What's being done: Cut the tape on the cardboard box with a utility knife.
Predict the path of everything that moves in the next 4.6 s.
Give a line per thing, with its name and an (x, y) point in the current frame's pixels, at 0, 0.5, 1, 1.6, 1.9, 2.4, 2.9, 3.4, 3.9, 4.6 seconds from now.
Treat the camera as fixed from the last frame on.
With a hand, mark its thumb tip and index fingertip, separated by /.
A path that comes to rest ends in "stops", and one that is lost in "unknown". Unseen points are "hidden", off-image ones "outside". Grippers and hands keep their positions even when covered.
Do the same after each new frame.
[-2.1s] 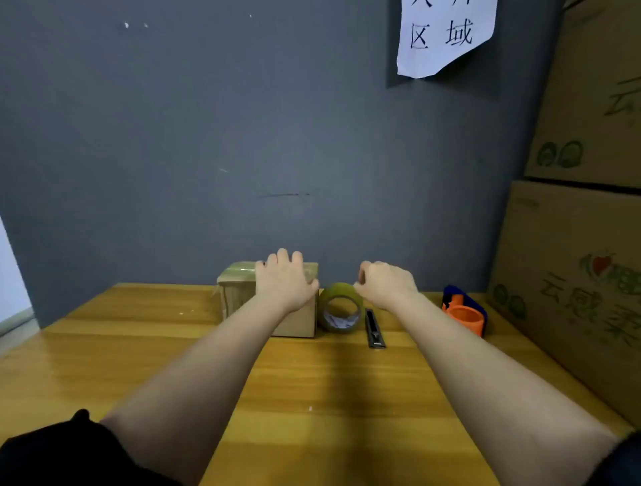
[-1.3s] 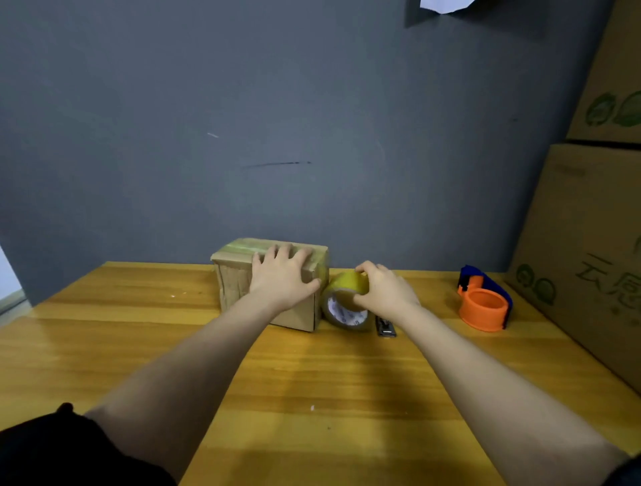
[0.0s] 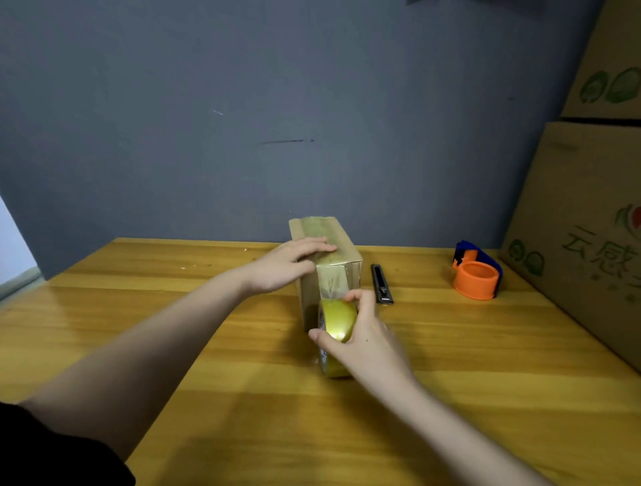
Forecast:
black and silver utility knife: (382, 284) (382, 284) (382, 284) (382, 284) (385, 281) (402, 298) (421, 298) (415, 312) stops
left hand: (312, 267)/(339, 249) (311, 243)/(337, 248) (319, 241)/(335, 246) (425, 272)/(419, 259) (393, 284)/(380, 285) (396, 284)/(407, 289) (406, 310)/(421, 300) (402, 309)/(419, 306) stops
right hand: (309, 327)/(344, 297) (305, 331)/(336, 295) (344, 310)/(362, 276) (420, 290)/(411, 295) (409, 284)/(399, 283) (399, 302)/(408, 310) (414, 318)/(410, 304) (417, 330)/(403, 317) (418, 318)/(408, 331) (417, 323)/(413, 334)

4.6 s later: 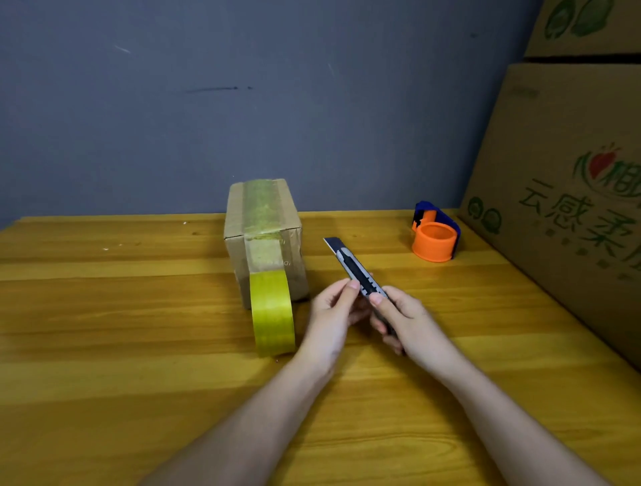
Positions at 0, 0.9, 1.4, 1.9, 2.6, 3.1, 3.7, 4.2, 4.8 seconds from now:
black and silver utility knife: (366, 286) (372, 290) (383, 278) (329, 259) (320, 275) (308, 272) (307, 279) (316, 279) (318, 279)
left hand: (357, 282)/(372, 280) (363, 284)/(381, 289) (372, 291)/(384, 262) (255, 250)/(264, 233) (271, 279)/(240, 218) (274, 286)/(237, 221) stops
right hand: (369, 295)/(366, 307) (371, 289)/(370, 305) (379, 279)/(365, 286) (330, 255)/(314, 268) (320, 273)/(309, 286) (325, 283)/(325, 262) (329, 287)/(336, 275) (366, 291)/(344, 272) (364, 291)/(345, 272)

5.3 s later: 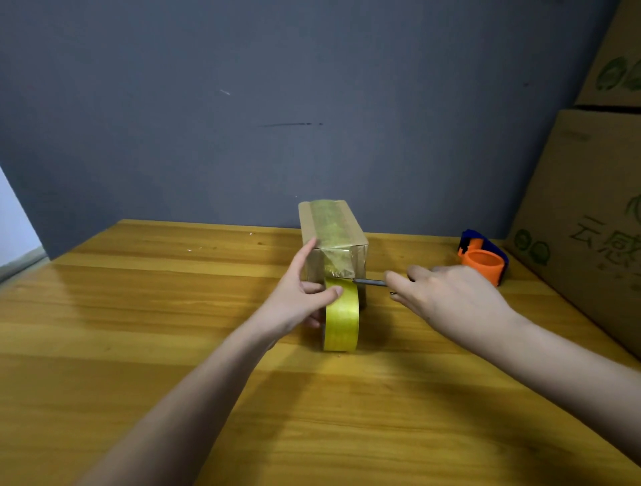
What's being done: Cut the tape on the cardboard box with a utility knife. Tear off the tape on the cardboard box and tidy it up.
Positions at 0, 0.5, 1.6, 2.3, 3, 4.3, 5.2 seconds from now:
yellowish packing tape roll: (340, 315) (340, 316) (340, 315) (338, 322) (434, 322) (448, 316) (448, 316)
black and silver utility knife: (386, 284) (378, 282) (389, 284) (428, 294) (505, 323) (512, 349) (512, 349)
left hand: (345, 289)/(318, 234) (344, 290)/(316, 234) (345, 290)/(315, 234) (339, 297)/(329, 262) (478, 346)/(476, 314) (329, 241)/(335, 228) (341, 244)/(343, 228)
right hand: (399, 300)/(403, 287) (383, 288)/(386, 276) (417, 286)/(388, 265) (431, 305)/(435, 300) (497, 337)/(504, 324) (362, 260)/(361, 279) (343, 260)/(339, 277)

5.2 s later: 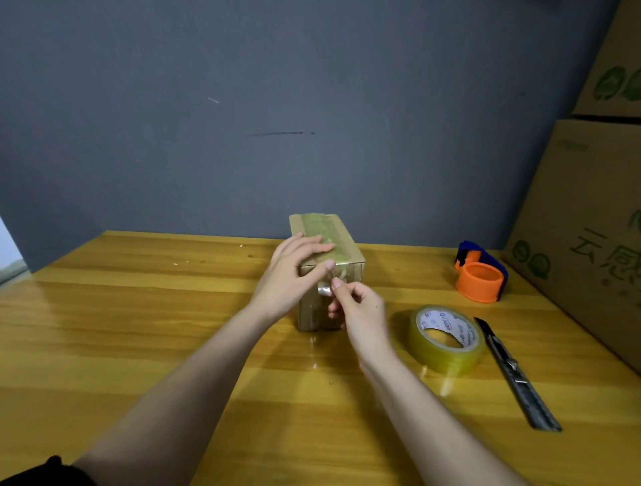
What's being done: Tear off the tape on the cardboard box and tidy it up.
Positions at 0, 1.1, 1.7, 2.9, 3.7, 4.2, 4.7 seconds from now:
small taped cardboard box: (327, 271) (327, 270) (327, 272) (325, 285) stops
left hand: (332, 262)/(335, 244) (331, 279)/(333, 241) (326, 262)/(334, 243) (330, 289)/(334, 259) (319, 282)/(330, 260) (322, 281)/(328, 254) (321, 311)/(322, 256)
right hand: (335, 279)/(330, 297) (344, 285)/(354, 307) (332, 271)/(337, 245) (334, 280)/(338, 252) (331, 281)/(339, 258) (324, 290)/(343, 259) (319, 310)/(344, 258)

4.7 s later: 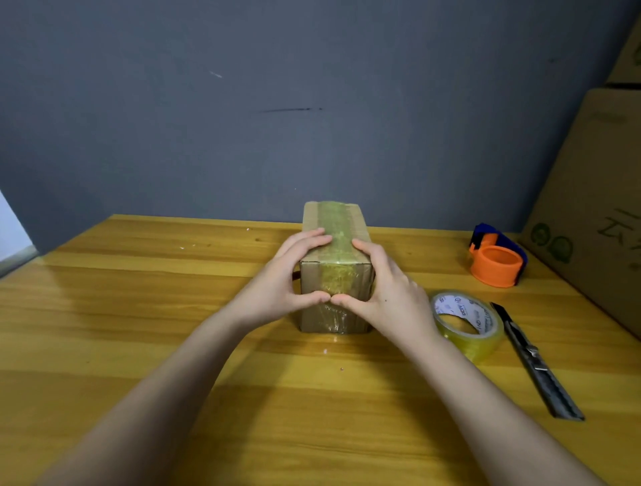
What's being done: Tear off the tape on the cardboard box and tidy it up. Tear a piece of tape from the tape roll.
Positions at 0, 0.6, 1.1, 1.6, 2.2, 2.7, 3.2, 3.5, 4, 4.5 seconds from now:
yellowish packing tape roll: (465, 324) (465, 324) (465, 324) (465, 324) (465, 324) (465, 324) (459, 324) (450, 296) (434, 304) (437, 309)
left hand: (332, 295)/(333, 238) (324, 259)/(332, 235) (330, 282)/(331, 237) (328, 295)/(328, 226) (335, 292)/(297, 214) (419, 309)/(425, 280) (462, 350)/(464, 311) (463, 316)/(451, 300) (424, 316)/(446, 300) (434, 325)/(453, 298)
right hand: (330, 294)/(356, 240) (332, 265)/(354, 242) (329, 285)/(357, 241) (330, 296)/(360, 235) (334, 281)/(368, 219) (435, 267)/(429, 263) (477, 288)/(476, 273) (465, 285)/(476, 267) (437, 305)/(447, 264) (450, 297)/(444, 276)

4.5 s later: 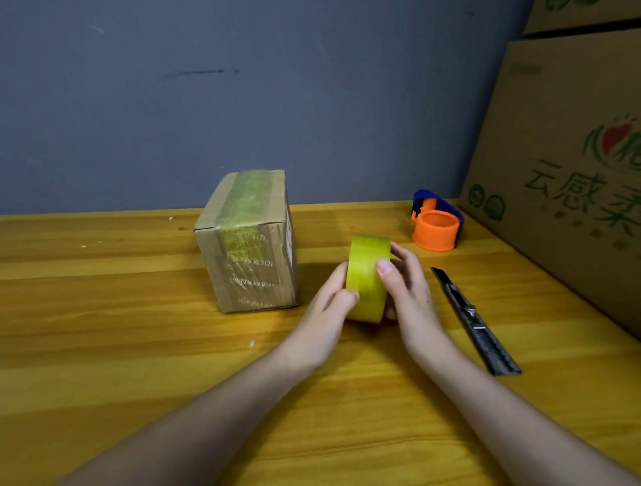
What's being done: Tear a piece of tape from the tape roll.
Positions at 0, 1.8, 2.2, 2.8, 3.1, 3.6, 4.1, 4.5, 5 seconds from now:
right hand: (377, 262)/(376, 242) (378, 272)/(385, 243) (368, 275)/(381, 244) (382, 271)/(387, 241) (372, 269)/(386, 245) (380, 268)/(385, 243) (379, 268)/(384, 243) (379, 266)/(385, 244) (384, 252)/(385, 242)

